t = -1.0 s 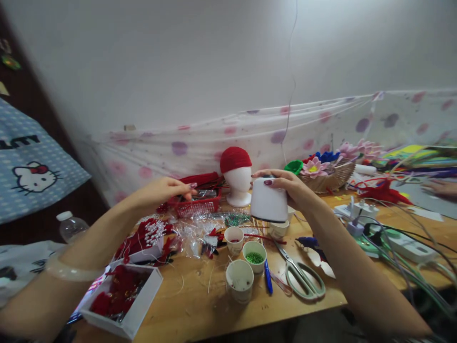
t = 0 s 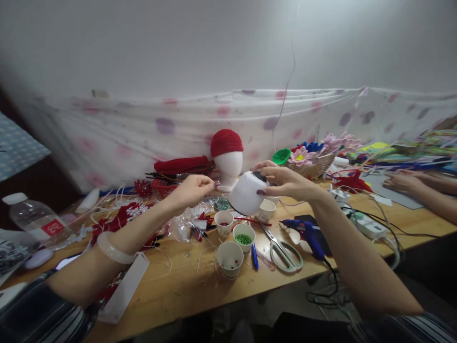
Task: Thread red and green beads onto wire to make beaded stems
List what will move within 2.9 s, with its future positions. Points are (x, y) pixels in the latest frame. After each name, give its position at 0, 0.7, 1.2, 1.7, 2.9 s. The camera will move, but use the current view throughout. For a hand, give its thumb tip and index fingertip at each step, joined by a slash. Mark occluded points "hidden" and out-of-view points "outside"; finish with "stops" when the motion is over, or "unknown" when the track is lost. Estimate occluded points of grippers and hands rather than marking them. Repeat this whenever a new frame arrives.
pale-handled scissors: (281, 251) (281, 251) (276, 249) hidden (255, 199)
left hand: (218, 186)/(215, 193) (209, 194)/(205, 198) (215, 196)/(215, 200) (215, 193)/(215, 198) (215, 189)/(214, 193)
right hand: (258, 191)/(253, 184) (241, 190)/(239, 185) (272, 243)/(270, 233) unknown

